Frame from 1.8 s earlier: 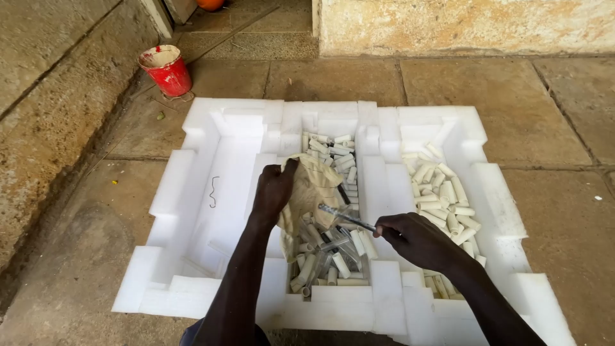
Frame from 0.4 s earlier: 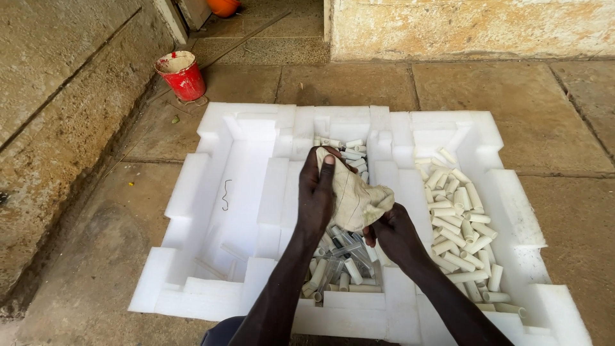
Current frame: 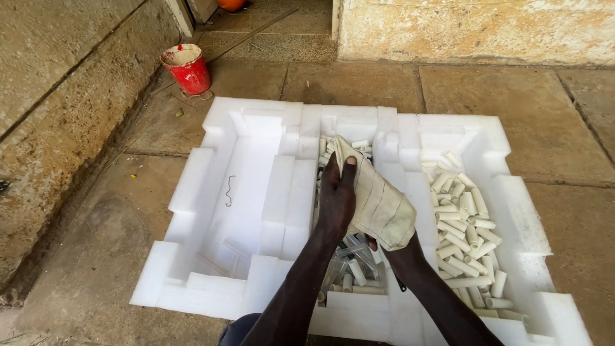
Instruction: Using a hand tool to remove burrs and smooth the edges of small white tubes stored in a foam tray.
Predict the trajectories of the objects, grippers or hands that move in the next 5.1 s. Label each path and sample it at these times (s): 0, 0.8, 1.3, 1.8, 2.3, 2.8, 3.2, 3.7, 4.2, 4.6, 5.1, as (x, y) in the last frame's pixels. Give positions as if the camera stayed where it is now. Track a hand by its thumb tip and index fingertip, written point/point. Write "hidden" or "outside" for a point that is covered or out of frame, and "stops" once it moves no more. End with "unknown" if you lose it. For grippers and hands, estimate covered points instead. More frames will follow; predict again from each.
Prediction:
cream cloth rag: (377, 200) (375, 198) (378, 184) (365, 174) (362, 166) (357, 166) (348, 177) (346, 178) (355, 183) (357, 179) (359, 178)
thin hacksaw blade: (401, 283) (406, 282) (411, 282) (380, 198) (385, 186) (389, 189) (382, 195) (379, 196) (380, 204) (389, 219) (377, 206)
left hand: (351, 155)/(358, 147) (359, 165)/(365, 174) (366, 156)/(386, 162) (341, 158)/(357, 172) (343, 150)/(352, 147) (342, 152)/(332, 155) (338, 150)/(345, 149) (321, 139)/(337, 145) (348, 152)/(341, 157) (345, 155)/(338, 148) (350, 150)/(353, 143)
right hand: (381, 221)/(379, 221) (396, 214)/(399, 229) (382, 205)/(390, 222) (380, 199)/(378, 209) (387, 196)/(384, 204) (390, 197)/(392, 201) (384, 204)/(385, 207) (385, 202)/(379, 215) (379, 208)/(370, 225) (384, 199)/(388, 233) (376, 205)/(372, 217)

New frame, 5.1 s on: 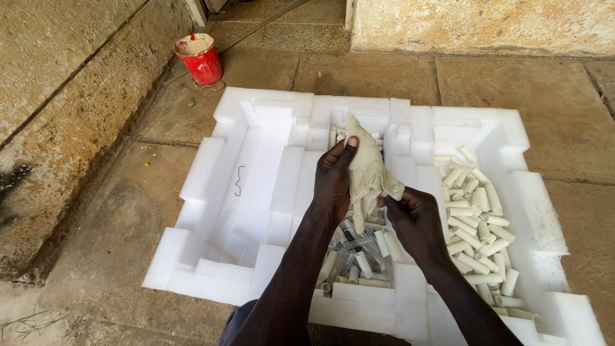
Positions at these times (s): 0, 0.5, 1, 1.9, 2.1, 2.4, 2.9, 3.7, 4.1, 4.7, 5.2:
cream cloth rag: (366, 168) (366, 169) (364, 169) (363, 159) (350, 147) (395, 160) (456, 166) (458, 171) (476, 169) (472, 177) (487, 175)
thin hacksaw blade: (383, 197) (392, 241) (379, 226) (382, 227) (364, 224) (385, 220) (422, 212) (441, 208) (442, 216) (447, 225) (450, 226)
left hand: (357, 140)/(361, 132) (358, 143)/(360, 138) (353, 141)/(373, 147) (368, 150)/(383, 146) (364, 153)/(367, 148) (403, 199)/(375, 163) (416, 196)/(448, 236) (436, 219)/(431, 246) (441, 229)/(433, 242) (450, 234)/(459, 259) (431, 246)/(438, 246)
right hand: (382, 196)/(378, 208) (375, 192)/(362, 209) (377, 196)/(373, 219) (372, 205)/(360, 208) (368, 209)/(352, 209) (383, 169)/(378, 180) (461, 151)/(440, 149) (464, 171)/(449, 166) (467, 155)/(461, 169) (477, 153)/(465, 158) (494, 158)/(477, 171)

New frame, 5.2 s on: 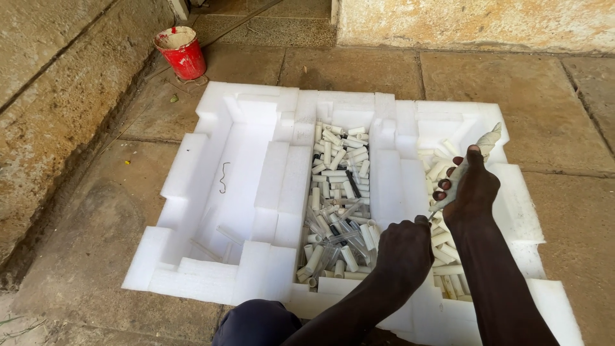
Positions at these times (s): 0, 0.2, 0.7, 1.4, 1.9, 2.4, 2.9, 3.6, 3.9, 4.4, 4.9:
cream cloth rag: (465, 165) (459, 177) (475, 147) (446, 145) (376, 174) (375, 179) (357, 181) (349, 181) (340, 195) (363, 192) (368, 188)
thin hacksaw blade: (430, 216) (426, 212) (430, 237) (432, 241) (422, 247) (412, 254) (401, 261) (390, 270) (385, 273) (400, 264) hidden
small white tube: hidden hidden hidden hidden (333, 162) (346, 151) (336, 138) (328, 150) (330, 155) (351, 147) (313, 147)
left hand: (412, 237)/(419, 236) (402, 236)/(413, 236) (430, 229)/(428, 229) (330, 170)/(337, 158) (332, 163)/(325, 152) (354, 145)/(358, 140) (331, 137)/(339, 127) (340, 140)/(338, 141) (321, 125)/(329, 124) (347, 131)/(361, 130) (303, 127)/(311, 139)
right hand: (471, 149)/(455, 162) (473, 154)/(458, 166) (489, 136)/(455, 151) (452, 133)/(426, 153) (378, 187)/(378, 199) (375, 190)/(389, 192) (354, 175)/(352, 194) (343, 191)/(350, 177) (339, 185)/(331, 197) (356, 175)/(345, 190) (365, 200)/(369, 195)

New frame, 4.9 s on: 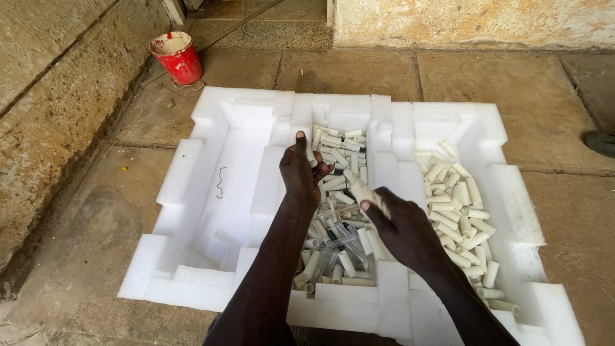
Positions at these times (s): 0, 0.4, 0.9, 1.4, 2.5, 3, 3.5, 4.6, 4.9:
cream cloth rag: (365, 195) (394, 168) (375, 194) (368, 202) (360, 188) (381, 189) (396, 193) (456, 169) (440, 169)
thin hacksaw blade: hidden hidden hidden (411, 279) hidden hidden (488, 290) (488, 293) (466, 287)
small white tube: (309, 154) (363, 167) (338, 167) (340, 156) (339, 158) (361, 162) (371, 168) hidden hidden
left hand: (299, 134)/(308, 145) (358, 148)/(370, 153) (337, 139)/(341, 162) (326, 132)/(353, 149) (329, 137)/(348, 142) (366, 145)/(362, 150) (378, 154)/(373, 153) (406, 180)/(401, 176) (330, 189)/(330, 179)
right hand: (363, 208)/(366, 202) (392, 174)/(401, 173) (375, 197)/(370, 213) (364, 185)/(353, 208) (354, 192)/(360, 190) (374, 193)/(371, 200) (393, 202)/(399, 190) (451, 174)/(448, 200) (440, 174)/(442, 184)

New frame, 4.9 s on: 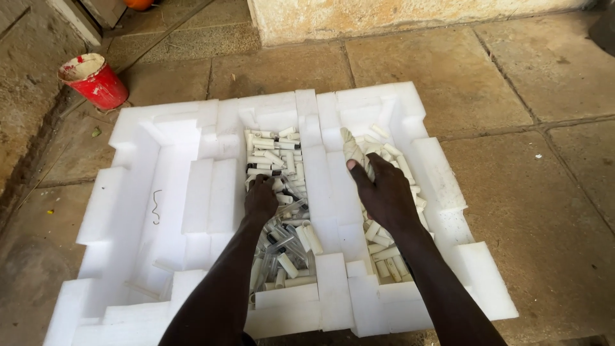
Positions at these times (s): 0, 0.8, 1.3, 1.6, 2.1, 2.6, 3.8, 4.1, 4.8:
cream cloth rag: (356, 154) (281, 208) (259, 197) (259, 194) (264, 188) (273, 192) (268, 210) (271, 206) (294, 186)
thin hacksaw blade: (389, 265) (343, 264) (317, 264) (321, 264) (329, 263) (338, 262) (317, 276) (315, 274) hidden
small white tube: hidden (249, 171) (235, 164) (233, 173) (244, 164) (229, 164) (254, 163) (253, 155) (271, 162)
left hand: (276, 188)/(276, 178) (239, 165)/(244, 154) (227, 148)/(232, 149) (242, 159)/(243, 157) (242, 150)/(245, 147) (215, 149)/(244, 152) (241, 141)/(261, 143) (241, 137)/(262, 129) (275, 146)/(270, 151)
right hand: (352, 159)/(364, 168) (270, 198)/(275, 220) (253, 206)/(262, 207) (255, 205)/(269, 190) (261, 199)/(273, 184) (269, 190)/(273, 209) (259, 190)/(257, 208) (262, 186)/(254, 207) (287, 193)/(304, 179)

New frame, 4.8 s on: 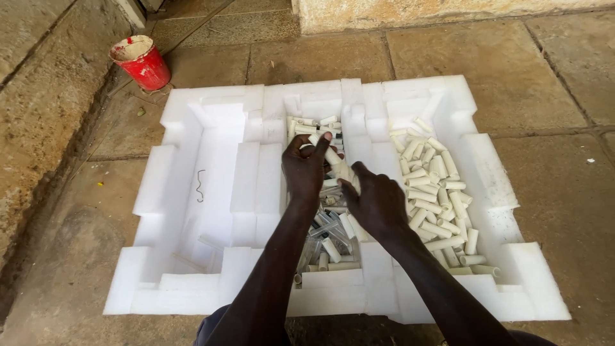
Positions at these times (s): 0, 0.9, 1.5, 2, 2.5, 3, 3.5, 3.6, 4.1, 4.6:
cream cloth rag: (346, 175) (401, 148) (392, 138) (375, 140) (346, 164) (335, 186) (313, 195) (308, 193) (345, 179) (339, 175)
thin hacksaw blade: hidden (428, 249) (427, 242) (421, 241) (407, 243) (393, 256) (370, 268) (376, 260) (392, 260) hidden
small white tube: hidden hidden hidden (329, 212) (329, 157) (313, 145) (287, 158) (291, 155) (325, 133) (307, 146)
left hand: (331, 134)/(324, 139) (365, 144)/(368, 156) (346, 233)/(346, 211) (326, 215)/(328, 206) (330, 150)/(339, 147) (309, 133)/(314, 133) (266, 116)/(273, 109) (279, 117)/(289, 118) (316, 123)/(337, 113) (306, 123)/(316, 137)
right hand: (341, 181)/(355, 169) (397, 144)/(391, 167) (389, 141)/(385, 161) (373, 144)/(370, 162) (345, 161)/(342, 180) (328, 172)/(328, 193) (303, 171)/(303, 200) (301, 186)/(304, 203) (341, 152)/(336, 185) (342, 188)/(353, 179)

